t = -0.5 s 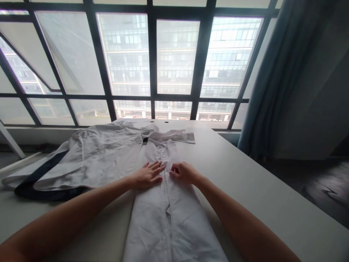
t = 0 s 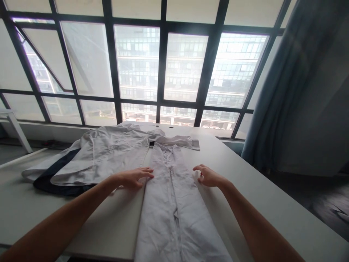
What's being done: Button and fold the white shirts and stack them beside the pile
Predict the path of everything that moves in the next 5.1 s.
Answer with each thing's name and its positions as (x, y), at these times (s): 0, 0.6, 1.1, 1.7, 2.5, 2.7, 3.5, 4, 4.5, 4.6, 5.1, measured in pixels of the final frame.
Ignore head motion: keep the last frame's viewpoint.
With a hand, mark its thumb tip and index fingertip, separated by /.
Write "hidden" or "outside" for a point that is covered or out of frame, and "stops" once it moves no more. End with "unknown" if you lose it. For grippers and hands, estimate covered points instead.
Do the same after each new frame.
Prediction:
white button-up shirt: (174, 200) (174, 198) (170, 181) (171, 183) (174, 186) (171, 181) (171, 186) (171, 185) (172, 185) (172, 182) (175, 180)
left hand: (144, 187)/(155, 178) (159, 197)/(162, 199) (157, 169)/(154, 174) (157, 168)/(153, 165) (171, 190)/(168, 184) (180, 211)/(184, 188) (158, 160)/(153, 156) (155, 155)/(153, 151) (174, 182)/(170, 170) (174, 182)/(170, 170) (178, 183)/(180, 179)
right hand: (200, 181)/(192, 171) (193, 202)/(187, 198) (183, 174)/(189, 182) (187, 178)/(190, 175) (187, 181)/(184, 164) (178, 178)/(175, 165) (186, 164)/(190, 158) (190, 158)/(193, 153) (174, 172)/(173, 165) (175, 171)/(175, 165) (183, 172)/(185, 166)

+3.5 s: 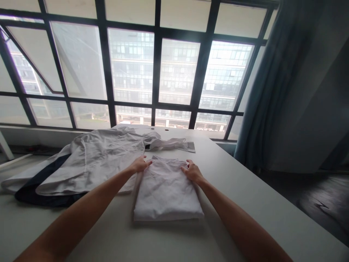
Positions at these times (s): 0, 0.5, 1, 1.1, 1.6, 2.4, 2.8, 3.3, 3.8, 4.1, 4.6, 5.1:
white button-up shirt: (167, 190) (167, 189) (169, 188) (168, 186) (172, 184) (168, 181) (169, 180) (171, 186) (172, 186) (178, 195) (180, 198) (176, 193)
left hand: (154, 163)/(149, 160) (151, 158)/(149, 155) (171, 186)/(166, 174) (171, 186)/(167, 173) (175, 187)/(177, 182) unknown
right hand: (182, 167)/(186, 161) (186, 161)/(188, 155) (171, 175)/(170, 169) (172, 175)/(171, 168) (179, 175)/(181, 169) (196, 172)/(198, 172) (199, 171)/(198, 167) (174, 179)/(174, 171) (180, 174)/(178, 166) (164, 177)/(161, 169) (168, 175)/(167, 168) (176, 184)/(175, 173)

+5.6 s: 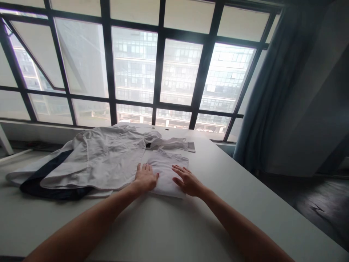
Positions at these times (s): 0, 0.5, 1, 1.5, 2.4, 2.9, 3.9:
white button-up shirt: (166, 172) (165, 173) (169, 171) (175, 169) (235, 167) (237, 167) (246, 169)
white button-up shirt: (104, 156) (104, 156) (104, 156) (104, 156) (104, 156) (104, 156) (133, 181)
left hand: (159, 174)/(153, 168) (156, 178)/(150, 167) (163, 181)/(162, 172) (158, 179)/(156, 169) (158, 179)/(155, 171) (157, 178)/(155, 171) (165, 209)/(163, 209)
right hand: (173, 180)/(170, 169) (179, 182)/(173, 173) (169, 185)/(165, 175) (166, 191)/(161, 178) (229, 172)/(224, 169) unknown

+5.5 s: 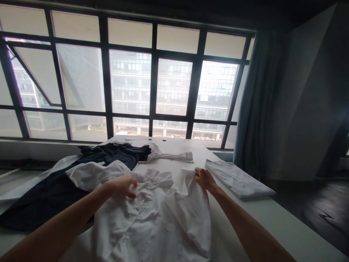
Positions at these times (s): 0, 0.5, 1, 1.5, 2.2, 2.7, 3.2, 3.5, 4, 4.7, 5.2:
white button-up shirt: (150, 211) (167, 214) (161, 204) (166, 213) (167, 213) (168, 214) (169, 219) (168, 220) (169, 225) stops
left hand: (135, 198)/(137, 189) (144, 189)/(144, 179) (149, 178)/(147, 171) (154, 211)/(148, 211) (155, 205)/(147, 212) (166, 193)/(164, 189) (168, 195)/(164, 194) (165, 198)/(164, 201) (165, 196)/(163, 201) (168, 194)/(165, 200) (167, 192)/(164, 199)
right hand: (196, 175)/(194, 176) (227, 157)/(233, 153) (168, 187)/(173, 177) (174, 182)/(177, 174) (175, 182)/(177, 175) (174, 186)/(177, 183) (169, 200)/(174, 201) (165, 195)/(168, 198) (170, 196)/(169, 200) (165, 197)/(167, 198) (166, 197)/(166, 200)

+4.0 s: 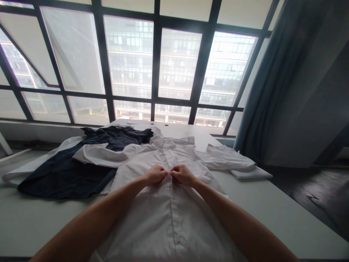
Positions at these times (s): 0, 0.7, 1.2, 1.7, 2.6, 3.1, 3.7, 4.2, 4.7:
white button-up shirt: (171, 198) (170, 198) (170, 199) (170, 199) (167, 194) (168, 193) stops
left hand: (167, 174)/(165, 178) (170, 173)/(167, 178) (169, 171)/(166, 177) (169, 171)/(167, 175) (163, 170)/(162, 171) unknown
right hand: (171, 175)/(171, 178) (167, 175)/(169, 176) (167, 175)/(168, 178) (169, 172)/(172, 176) (171, 167)/(175, 170) (166, 171)/(168, 168) (165, 164)/(168, 166) (168, 166)/(166, 167) (165, 166)/(166, 168)

